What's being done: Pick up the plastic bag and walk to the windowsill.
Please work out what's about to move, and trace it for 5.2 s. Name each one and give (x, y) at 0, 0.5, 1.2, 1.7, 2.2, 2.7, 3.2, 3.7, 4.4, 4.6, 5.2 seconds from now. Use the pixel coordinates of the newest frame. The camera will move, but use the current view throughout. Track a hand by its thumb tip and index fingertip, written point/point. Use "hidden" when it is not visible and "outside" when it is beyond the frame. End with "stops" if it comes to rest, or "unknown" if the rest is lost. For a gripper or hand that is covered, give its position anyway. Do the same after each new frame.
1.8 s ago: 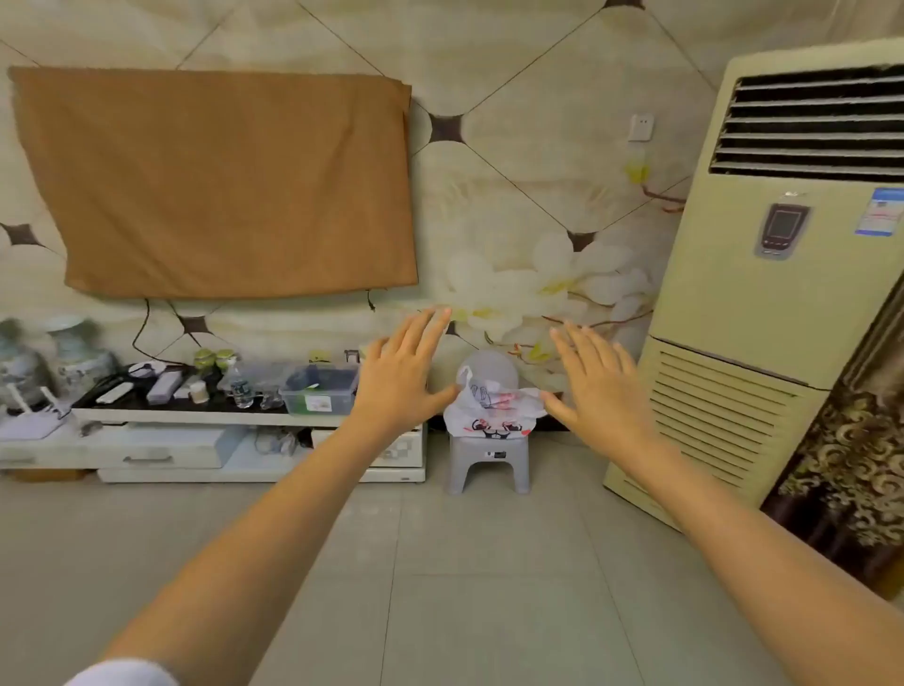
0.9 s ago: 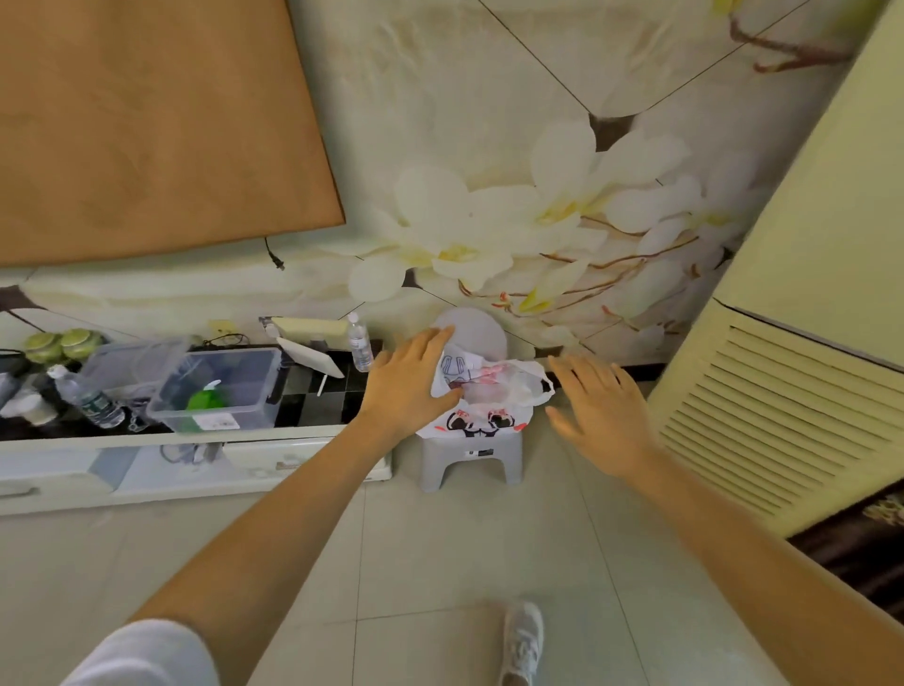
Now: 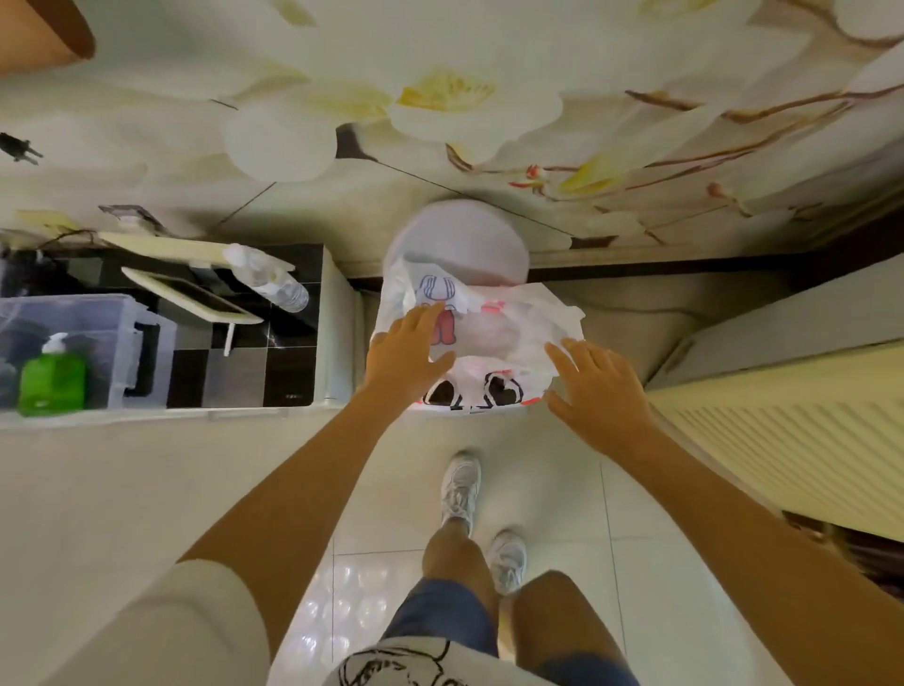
white plastic bag with cartoon print: (477, 339) (477, 339) (472, 338) (469, 333) (506, 320) (623, 343) (791, 449) outside outside outside outside
left hand: (456, 350)/(437, 301) (446, 340)/(430, 306) (416, 327)/(401, 317) (438, 296)/(433, 287) (476, 220)/(486, 223) (751, 13)/(730, 70) outside unknown
right hand: (550, 396)/(558, 350) (547, 372)/(552, 332) (559, 350)/(574, 312) (539, 323)/(550, 290) (596, 269)/(619, 217) (858, 246)/outside outside unknown

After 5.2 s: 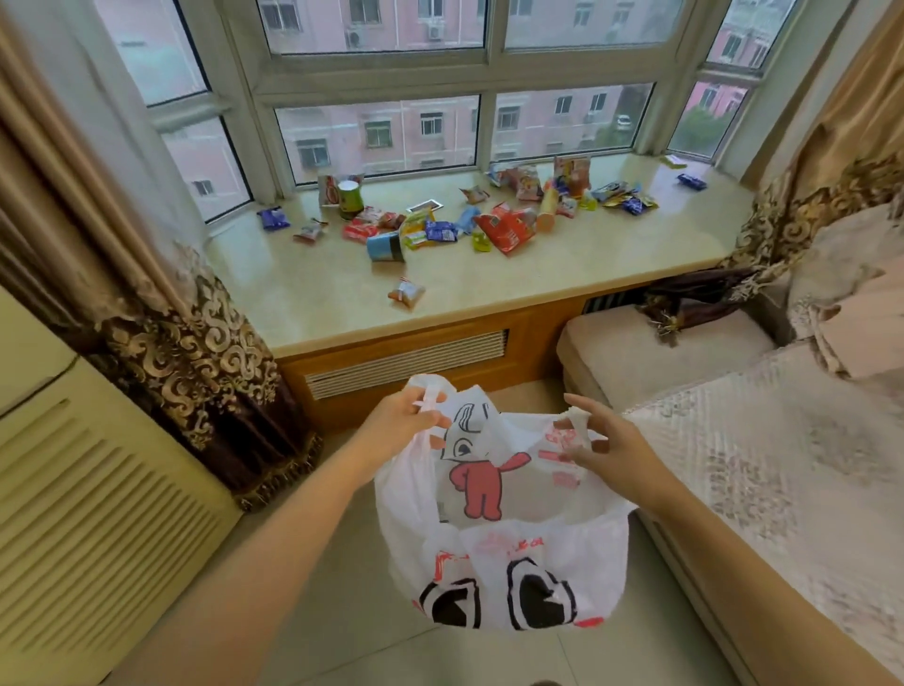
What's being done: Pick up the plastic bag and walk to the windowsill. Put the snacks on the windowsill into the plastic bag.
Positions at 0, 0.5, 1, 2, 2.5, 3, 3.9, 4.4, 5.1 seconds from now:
white plastic bag with cartoon print: (503, 516) (456, 351) (383, 268) (285, 224) (285, 227) (290, 222) stops
blue and black noodle cup: (384, 248) (384, 248) (384, 248) (384, 248) (384, 248) (384, 248) (384, 248) (389, 237) (352, 197)
small white snack packet with red edge: (407, 293) (407, 293) (407, 293) (407, 293) (407, 293) (407, 293) (405, 295) (404, 293) (389, 254)
left hand: (444, 415)/(448, 401) (406, 264)/(403, 262) (313, 177)/(316, 176) (236, 176)/(240, 187) (237, 193)/(200, 190) (281, 191)/(272, 181) (384, 271)/(380, 244) (388, 250)/(398, 224) (367, 220)/(338, 203)
right hand: (561, 451)/(563, 397) (501, 288)/(490, 256) (409, 197)/(393, 167) (307, 181)/(291, 155) (309, 184)/(303, 164) (323, 181)/(317, 165) (400, 296)/(404, 289) (407, 299)/(399, 284) (392, 260)/(378, 239)

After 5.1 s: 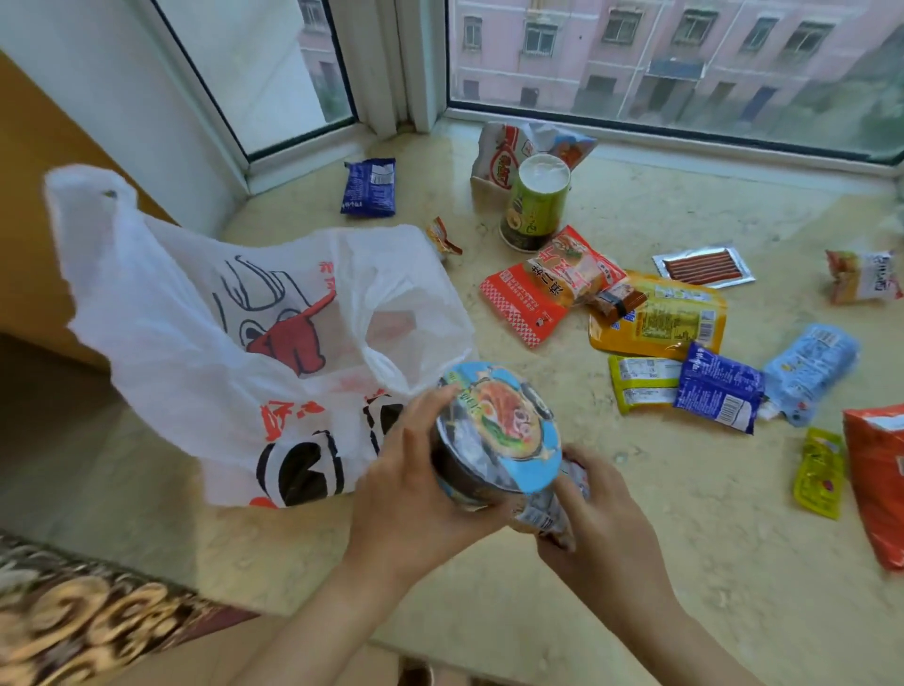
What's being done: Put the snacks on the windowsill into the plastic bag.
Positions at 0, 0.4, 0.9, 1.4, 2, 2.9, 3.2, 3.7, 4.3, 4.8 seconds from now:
white plastic bag with cartoon print: (275, 354) (275, 354) (275, 354) (275, 354) (275, 354) (296, 359) (261, 347) (310, 345) stops
blue and black noodle cup: (494, 431) (240, 366) (189, 253) (229, 258) (331, 286) stops
small white snack packet with red edge: (551, 506) (361, 497) (271, 392) (388, 324) (430, 320) (306, 303) (277, 287) (245, 292) (256, 338) (290, 334)
left hand: (517, 499)/(448, 384) (322, 424)/(198, 327) (271, 280)/(142, 206) (293, 273)/(187, 214) (373, 322)/(321, 287) (317, 278)/(282, 257) (238, 270)/(220, 297) (159, 341)/(182, 278) (210, 363)/(194, 310) (324, 381)/(306, 330)
right hand: (547, 549)/(538, 460) (372, 542)/(361, 464) (261, 422)/(293, 343) (392, 352)/(422, 271) (430, 348)/(465, 269) (321, 356)/(324, 259) (292, 327)/(287, 239) (232, 324)/(238, 260) (276, 354)/(271, 307) (444, 309)/(396, 236)

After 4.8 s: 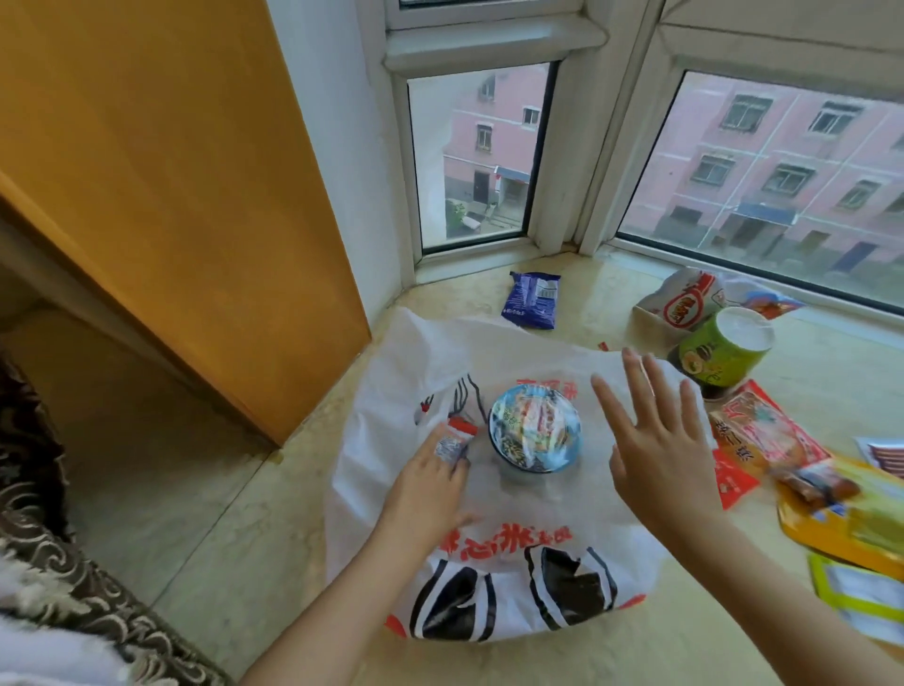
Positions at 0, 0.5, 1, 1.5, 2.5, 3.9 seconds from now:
white plastic bag with cartoon print: (501, 481) (529, 499) (627, 500) (574, 557) (487, 524) (549, 540)
left hand: (482, 505)/(468, 440) (446, 481)/(467, 479) (466, 458)/(523, 428) (621, 604)/(532, 557) (491, 512)/(480, 414) (593, 546)/(563, 469)
right hand: (635, 458)/(606, 372) (726, 454)/(681, 384) outside/(833, 125) (843, 474)/(797, 361) (533, 604)/(521, 518) (690, 667)/(655, 580)

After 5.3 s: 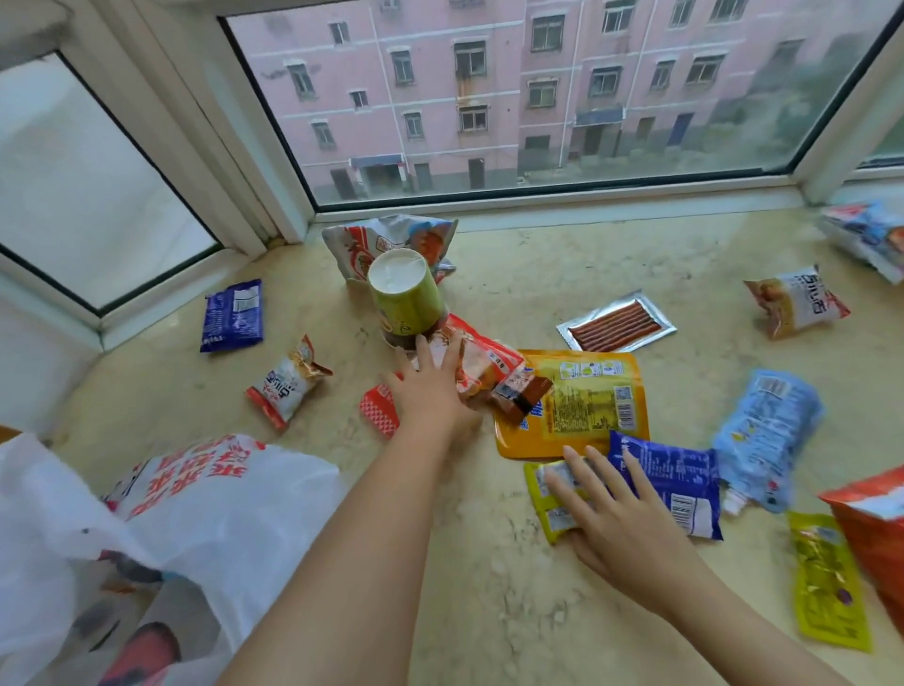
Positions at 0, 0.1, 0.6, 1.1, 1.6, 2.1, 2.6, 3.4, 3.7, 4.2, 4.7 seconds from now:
red checkered snack packet: (449, 371) (453, 372) (464, 415) (381, 434) outside outside (105, 637) (145, 670) (136, 672) (110, 664) (110, 664)
yellow-green packet with white labels: (557, 498) (554, 498) (561, 523) (537, 630) outside outside outside (154, 621) (144, 651) (187, 668) (187, 668)
left hand: (486, 409)/(456, 326) (489, 412)/(457, 329) (489, 432)/(453, 361) (414, 496)/(290, 326) outside outside (99, 678)/(112, 541) outside/(76, 574) outside/(61, 570) outside/(81, 627) outside/(276, 634)
right hand: (569, 533)/(557, 474) (568, 534)/(554, 477) (581, 589)/(543, 521) outside/(490, 629) outside outside outside outside/(141, 624) outside/(136, 627) outside/(205, 669) outside

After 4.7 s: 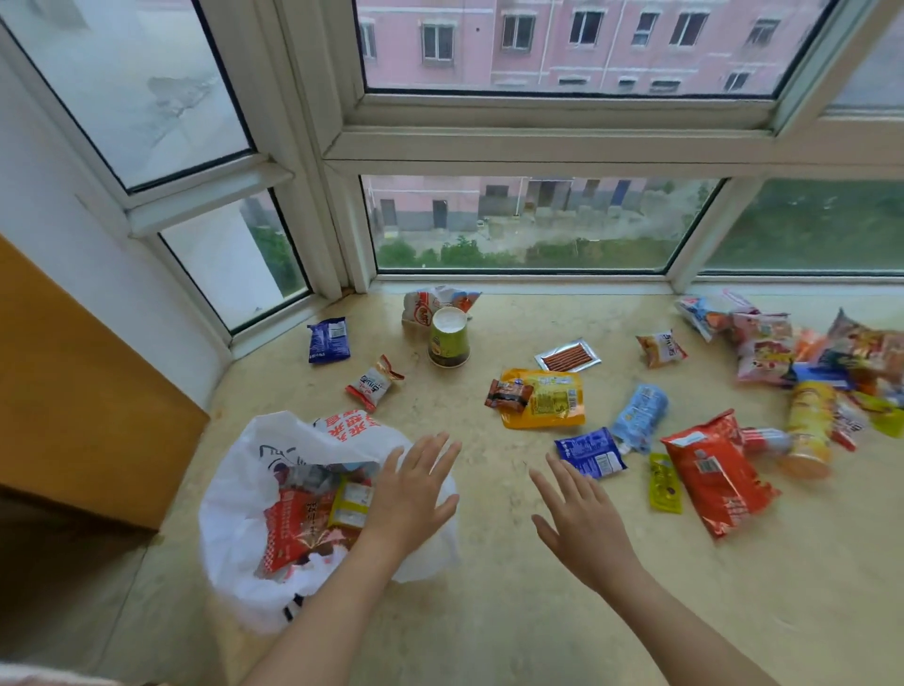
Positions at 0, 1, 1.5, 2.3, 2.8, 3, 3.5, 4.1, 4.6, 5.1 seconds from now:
small brown snack bar: (508, 395) (508, 395) (513, 393) (509, 410) (509, 421) (499, 434) (343, 510) (298, 480) hidden hidden
orange-yellow snack pouch: (545, 399) (545, 399) (540, 396) (540, 398) (550, 417) (548, 432) (451, 515) (320, 526) (298, 488) (281, 496)
left hand: (455, 504)/(451, 458) (534, 403)/(516, 370) (527, 400)/(512, 376) (521, 414)/(508, 388) (525, 440)/(513, 406) (519, 469)/(506, 425) (367, 525)/(350, 488) (301, 501)/(303, 462) (274, 504)/(290, 460) (331, 529)/(338, 481)
right hand: (537, 520)/(538, 482) (589, 456)/(574, 411) (548, 426)/(531, 377) (550, 435)/(540, 391) (584, 467)/(558, 408) (584, 483)/(555, 420) (500, 571)/(465, 499) (359, 579)/(363, 524) (338, 551)/(322, 491) (383, 566)/(374, 494)

